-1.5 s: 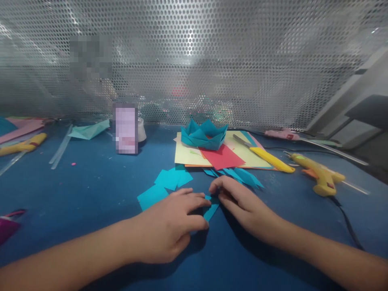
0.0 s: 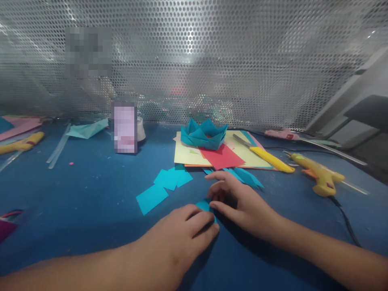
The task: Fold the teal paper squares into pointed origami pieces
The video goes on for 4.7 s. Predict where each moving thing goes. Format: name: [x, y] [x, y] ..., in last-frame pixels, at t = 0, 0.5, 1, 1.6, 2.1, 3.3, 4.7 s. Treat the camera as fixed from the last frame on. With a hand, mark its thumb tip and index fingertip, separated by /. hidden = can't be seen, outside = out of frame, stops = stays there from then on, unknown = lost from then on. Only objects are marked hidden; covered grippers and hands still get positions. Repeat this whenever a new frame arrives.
left hand: [192, 260]/[218, 230] [189, 257]/[219, 228] [189, 252]/[218, 227] [192, 247]/[218, 226] [192, 251]/[217, 226] [193, 241]/[217, 228] [197, 212]/[196, 213]
right hand: [216, 203]/[206, 182] [212, 205]/[208, 204] [209, 204]/[207, 205] [211, 208]/[209, 209] [214, 209]/[208, 211] [214, 204]/[213, 212] [212, 213]/[207, 213]

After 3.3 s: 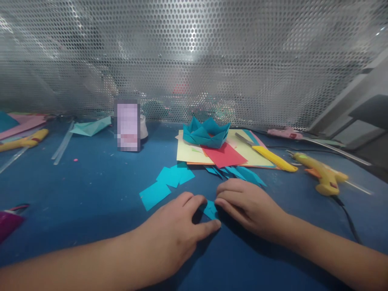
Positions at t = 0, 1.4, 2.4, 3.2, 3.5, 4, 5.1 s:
small teal origami paper: [210, 210] [209, 208] [208, 205] [208, 202] [208, 204] [210, 209] [210, 209]
left hand: [197, 235]/[220, 223] [201, 207]/[199, 209] [204, 207]/[208, 205] [202, 206]/[208, 206] [204, 208]/[210, 208] [205, 209]/[211, 208] [204, 212]/[211, 211]
right hand: [218, 200]/[216, 207] [216, 208]/[210, 209] [218, 212]/[206, 210] [218, 213]/[205, 210] [218, 212]/[210, 211] [216, 212]/[208, 209] [217, 213]/[207, 209]

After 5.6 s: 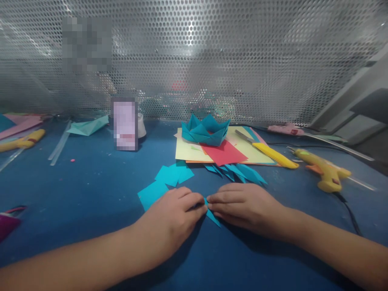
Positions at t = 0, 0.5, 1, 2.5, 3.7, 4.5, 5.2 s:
left hand: [200, 213]/[210, 212] [195, 217]/[209, 213] [189, 213]/[207, 214] [189, 210]/[203, 215] [195, 217]/[214, 223] [197, 219]/[215, 225] [197, 220]/[215, 223]
right hand: [216, 212]/[206, 211] [218, 214]/[207, 213] [218, 206]/[206, 206] [213, 217]/[211, 201] [226, 214]/[211, 203] [214, 207]/[217, 208] [215, 209]/[213, 212]

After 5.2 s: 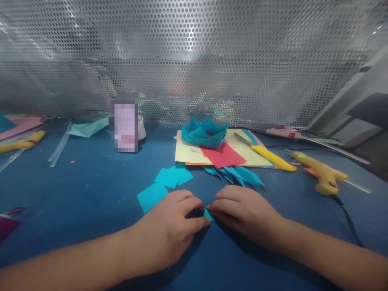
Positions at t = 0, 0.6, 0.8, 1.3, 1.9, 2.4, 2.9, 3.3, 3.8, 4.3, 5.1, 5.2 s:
left hand: [195, 221]/[213, 224] [194, 223]/[211, 224] [194, 224]/[211, 224] [195, 224]/[211, 225] [193, 230]/[212, 229] [192, 229]/[212, 229] [194, 231]/[212, 229] [193, 230]/[213, 229] [194, 225]/[213, 224] [191, 212]/[210, 219] [186, 215]/[208, 222] [186, 215]/[207, 223]
right hand: [213, 210]/[211, 214] [215, 213]/[213, 217] [215, 214]/[212, 217] [216, 215]/[211, 216] [218, 216]/[211, 218] [218, 218]/[213, 219] [218, 213]/[220, 219] [217, 223]/[220, 218] [219, 209]/[210, 207] [217, 211]/[211, 210] [214, 209]/[215, 214] [215, 208]/[217, 214]

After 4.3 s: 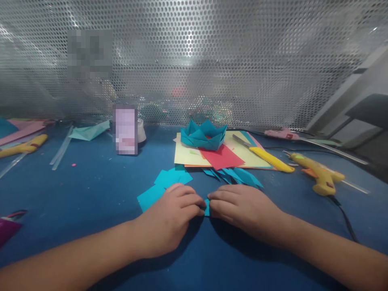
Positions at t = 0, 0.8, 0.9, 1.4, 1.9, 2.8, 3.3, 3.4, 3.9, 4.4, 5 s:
left hand: [189, 212]/[207, 219] [184, 215]/[205, 222] [184, 215]/[204, 223] [186, 215]/[206, 222] [189, 217]/[209, 223] [188, 217]/[205, 223] [191, 218]/[208, 222] [191, 217]/[208, 222] [182, 216]/[199, 225] [186, 219]/[208, 222] [183, 219]/[209, 220]

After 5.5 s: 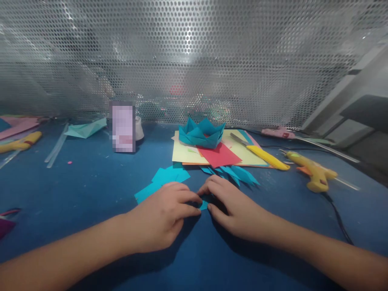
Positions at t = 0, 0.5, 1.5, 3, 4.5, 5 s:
left hand: [182, 213]/[204, 219] [190, 212]/[201, 214] [190, 223]/[200, 216] [195, 218]/[199, 215] [193, 216]/[199, 212] [191, 213]/[202, 213]
right hand: [214, 205]/[201, 201] [208, 201]/[208, 205] [208, 203]/[208, 210] [213, 211]/[206, 213] [216, 210]/[217, 214] [213, 205]/[207, 209]

